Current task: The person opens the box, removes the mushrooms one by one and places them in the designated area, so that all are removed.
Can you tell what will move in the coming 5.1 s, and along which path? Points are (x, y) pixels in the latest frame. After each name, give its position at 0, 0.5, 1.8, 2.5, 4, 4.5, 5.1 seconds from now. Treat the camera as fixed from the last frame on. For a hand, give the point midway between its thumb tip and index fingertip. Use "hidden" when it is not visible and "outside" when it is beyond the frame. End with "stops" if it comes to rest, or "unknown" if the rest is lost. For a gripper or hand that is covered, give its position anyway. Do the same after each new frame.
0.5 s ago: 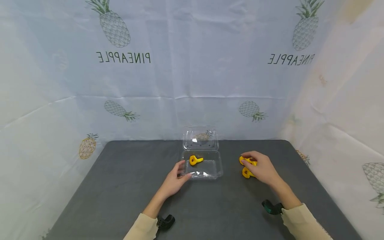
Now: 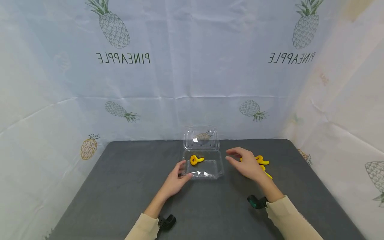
yellow toy mushroom: (196, 160) (196, 160) (196, 160) (194, 162) (212, 163) (227, 163) (250, 160)
right hand: (227, 157) (213, 156) (192, 161) (192, 163) (211, 164) (227, 165) (251, 162)

